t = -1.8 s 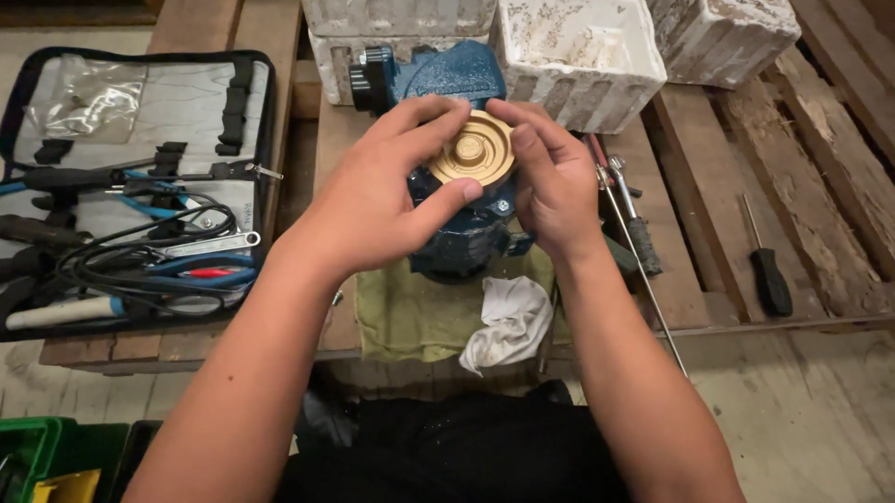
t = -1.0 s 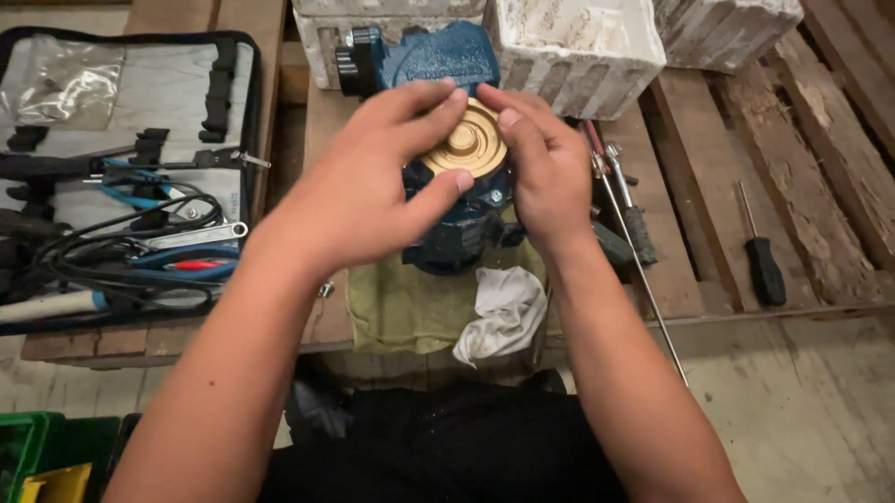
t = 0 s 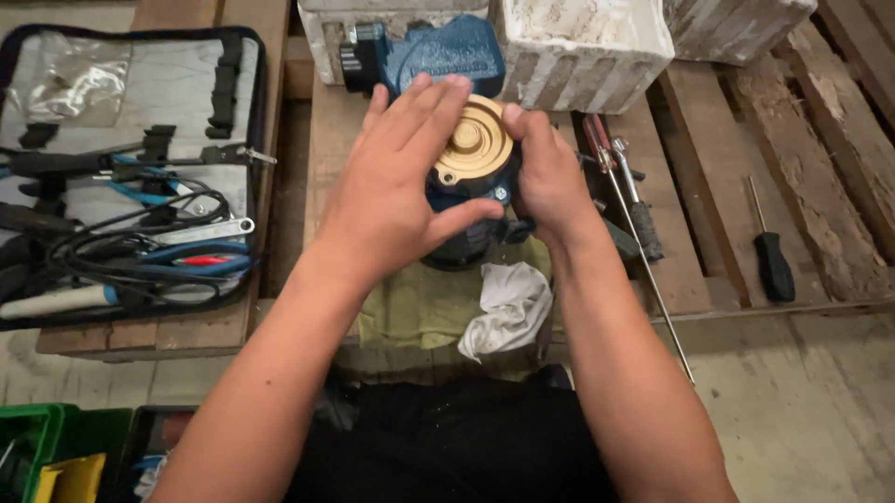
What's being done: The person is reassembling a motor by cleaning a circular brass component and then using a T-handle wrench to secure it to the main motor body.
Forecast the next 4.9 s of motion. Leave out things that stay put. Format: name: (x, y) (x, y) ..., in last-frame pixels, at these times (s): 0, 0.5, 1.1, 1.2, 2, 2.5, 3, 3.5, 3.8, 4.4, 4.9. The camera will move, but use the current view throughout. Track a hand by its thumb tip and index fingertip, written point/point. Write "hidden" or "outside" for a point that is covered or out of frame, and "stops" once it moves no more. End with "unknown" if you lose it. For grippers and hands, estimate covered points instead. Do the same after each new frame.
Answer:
blue pump motor body: (459, 156) (458, 155) (463, 154) (462, 156) (456, 139) (479, 159) (474, 170) (488, 172) (487, 168) (488, 168) (501, 175)
round brass cover: (470, 137) (469, 138) (469, 140) (467, 143) (474, 203) (496, 246) (491, 266) (501, 265) (501, 263) (503, 261) (510, 271)
left hand: (497, 211)/(466, 89) (503, 212)/(463, 84) (508, 204)/(467, 70) (505, 205)/(464, 78) (491, 258)/(429, 164) (480, 311)/(447, 223) (471, 321)/(439, 242) (380, 267)/(379, 192) (372, 255)/(382, 189) (469, 304)/(450, 227) (494, 319)/(471, 245)
right hand: (513, 108)/(477, 111) (520, 113)/(473, 108) (493, 125)/(477, 108) (488, 121)/(462, 118) (500, 194)/(490, 140) (523, 250)/(516, 167) (515, 270)/(506, 191) (533, 265)/(585, 210) (536, 261)/(553, 223) (538, 258)/(537, 224) (543, 271)/(540, 239)

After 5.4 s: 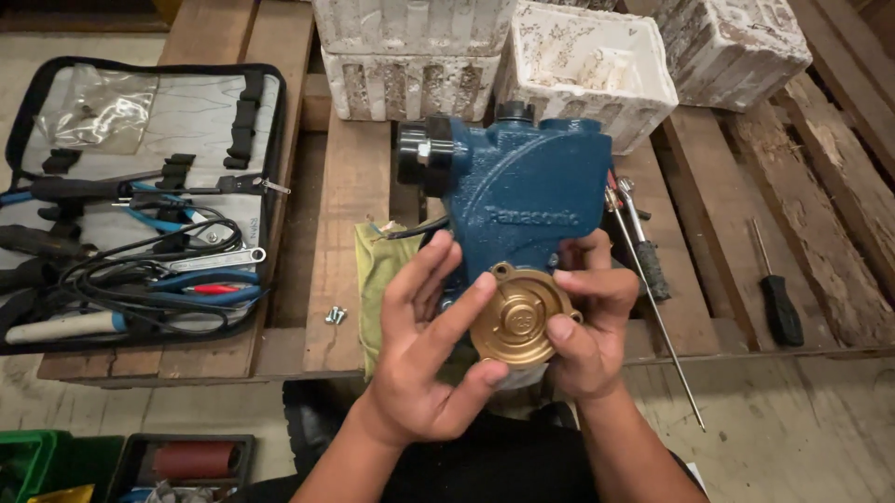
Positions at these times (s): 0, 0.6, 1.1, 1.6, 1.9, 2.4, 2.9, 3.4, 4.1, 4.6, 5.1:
blue pump motor body: (517, 224) (504, 222) (507, 226) (486, 199) (487, 181) (481, 187) (475, 182) stops
round brass cover: (520, 317) (503, 316) (509, 315) (515, 255) (507, 191) (498, 180) stops
small silver bolt: (331, 317) (331, 317) (331, 317) (331, 317) (331, 317) (383, 319) (453, 322) (486, 329) (547, 174) stops
left hand: (495, 364)/(486, 282) (474, 355)/(470, 274) (504, 369)/(476, 274) (305, 326)/(319, 308) (327, 329)/(316, 319) (306, 313)/(303, 313) (439, 332)/(450, 324) (467, 346)/(484, 323) (335, 265)/(316, 222) (338, 270)/(328, 220) (346, 273)/(339, 221)
right hand: (554, 322)/(566, 288) (550, 350)/(551, 290) (544, 332)/(551, 246) (537, 250)/(529, 199) (538, 184)/(519, 146) (530, 170)/(504, 136) (459, 360)/(449, 323) (476, 340)/(491, 328) (551, 176)/(544, 167) (549, 185)/(544, 176) (547, 186)/(541, 175)

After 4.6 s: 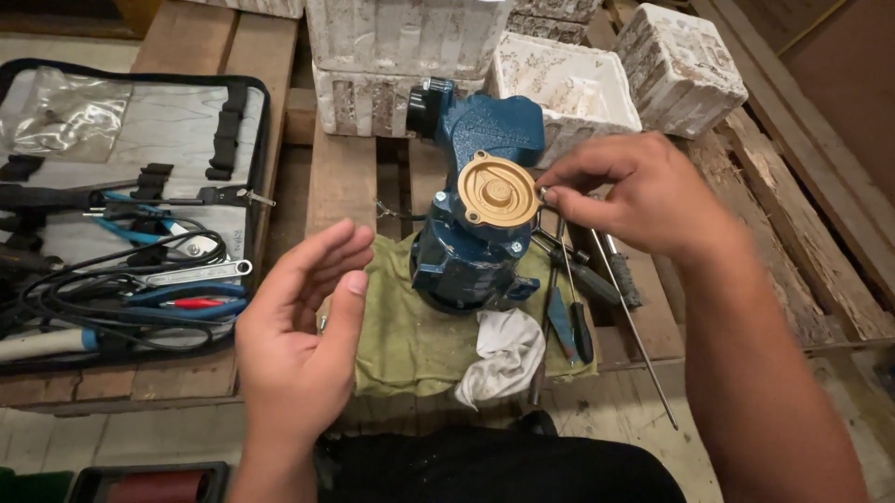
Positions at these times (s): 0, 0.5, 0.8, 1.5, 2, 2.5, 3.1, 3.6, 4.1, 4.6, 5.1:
left hand: (358, 276)/(346, 228) (366, 279)/(357, 229) (371, 281)/(359, 229) (362, 279)/(349, 228) (357, 277)/(342, 227) (357, 277)/(342, 228) (475, 248)/(451, 177) (538, 226)/(517, 163) stops
right hand: (548, 198)/(541, 190) (547, 200)/(540, 189) (550, 202)/(538, 187) (543, 203)/(535, 190) (552, 197)/(542, 185) (549, 197)/(548, 190) (552, 201)/(550, 184) (548, 202)/(542, 190) (552, 195)/(545, 185) (549, 198)/(546, 188) (536, 196)/(561, 201)

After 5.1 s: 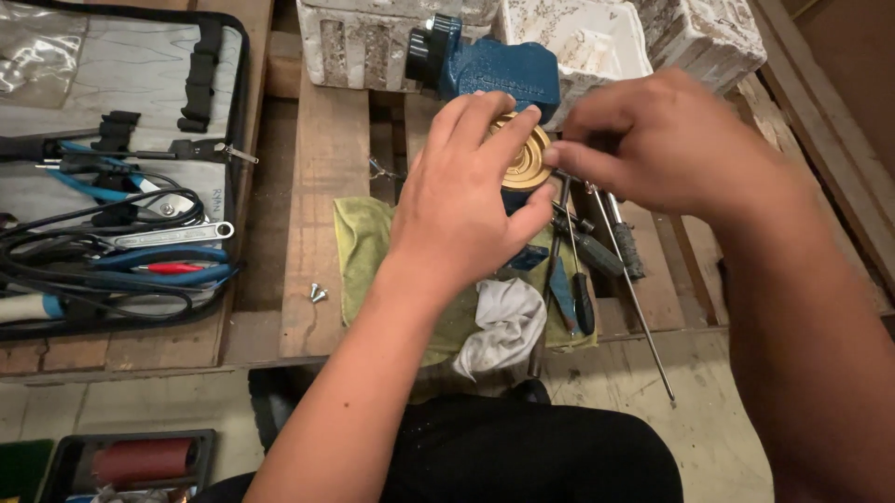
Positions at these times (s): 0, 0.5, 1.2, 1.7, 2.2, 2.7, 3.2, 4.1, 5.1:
small silver bolt: (316, 289) (316, 289) (316, 289) (316, 289) (316, 292) (316, 295) (316, 297) hidden (489, 110)
left hand: (546, 187)/(532, 115) (548, 188)/(530, 113) (548, 187)/(532, 115) (549, 189)/(533, 114) (530, 206)/(522, 99) (330, 287)/(323, 253) (305, 312)/(316, 282) (316, 290)/(305, 281) (519, 197)/(462, 113)
right hand: (550, 156)/(577, 162) (579, 149)/(555, 134) (572, 152)/(572, 151) (562, 152)/(577, 162) (562, 156)/(561, 142) (541, 143)/(566, 154) (546, 145)/(592, 172) (556, 135)/(590, 151) (516, 96)/(501, 98)

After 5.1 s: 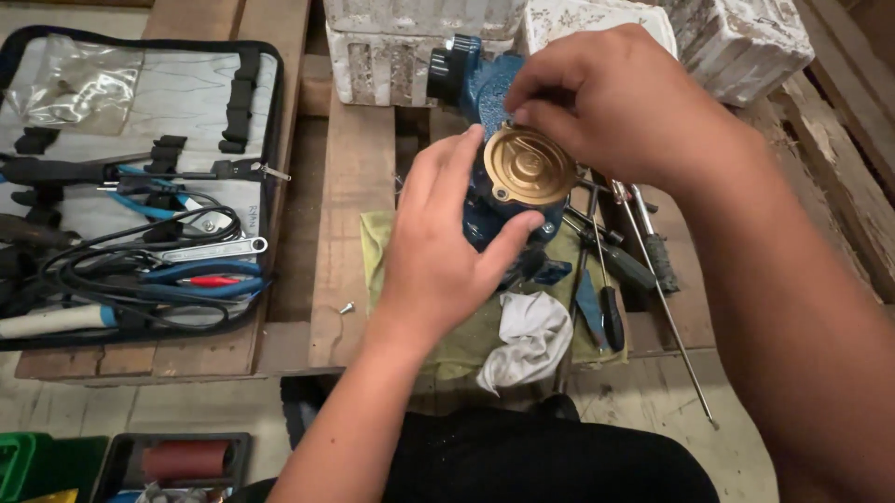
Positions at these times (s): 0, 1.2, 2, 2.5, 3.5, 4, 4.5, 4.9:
small silver bolt: (347, 307) (347, 307) (347, 310) (385, 281) (511, 184) (508, 185) (501, 194) (503, 193)
left hand: (534, 213)/(476, 130) (502, 216)/(477, 146) (356, 336)/(343, 313) (318, 324)/(336, 331) (510, 187)/(518, 174) (514, 188)/(513, 188) (500, 200)/(499, 179) (505, 219)/(489, 177)
right hand: (533, 110)/(518, 112) (517, 121)/(504, 117) (510, 127)/(523, 119) (492, 107)/(536, 125) (510, 101)/(529, 100) (526, 180)/(528, 169) (517, 178)/(511, 177) (499, 185)/(525, 194)

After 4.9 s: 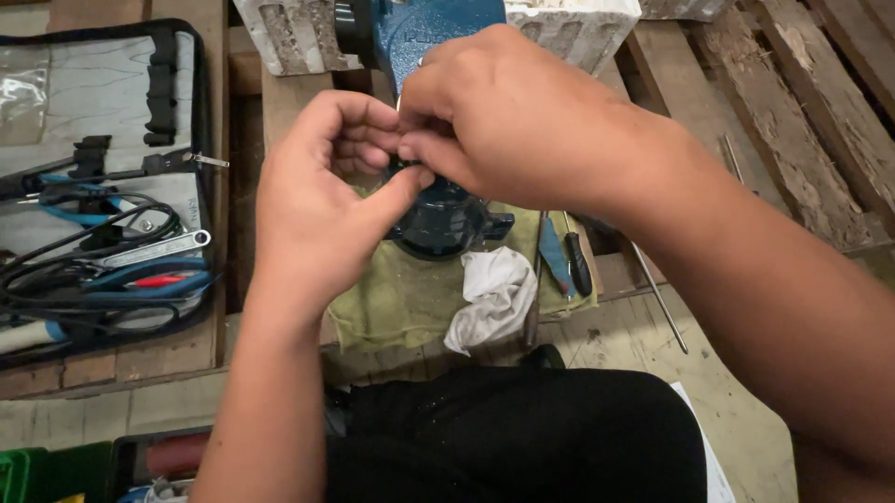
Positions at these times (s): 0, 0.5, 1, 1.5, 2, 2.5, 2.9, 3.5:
black T-handle socket wrench: hidden hidden (541, 141) (534, 125) (592, 93) outside outside (388, 16)
left hand: (423, 174)/(395, 130) (414, 177)/(398, 138) (434, 154)/(411, 138) (416, 145)/(429, 131) (428, 136)/(429, 104) (425, 137)/(411, 96) (366, 165)/(372, 83) (416, 119)/(412, 89)
right hand: (413, 138)/(443, 144) (389, 132)/(430, 151) unknown

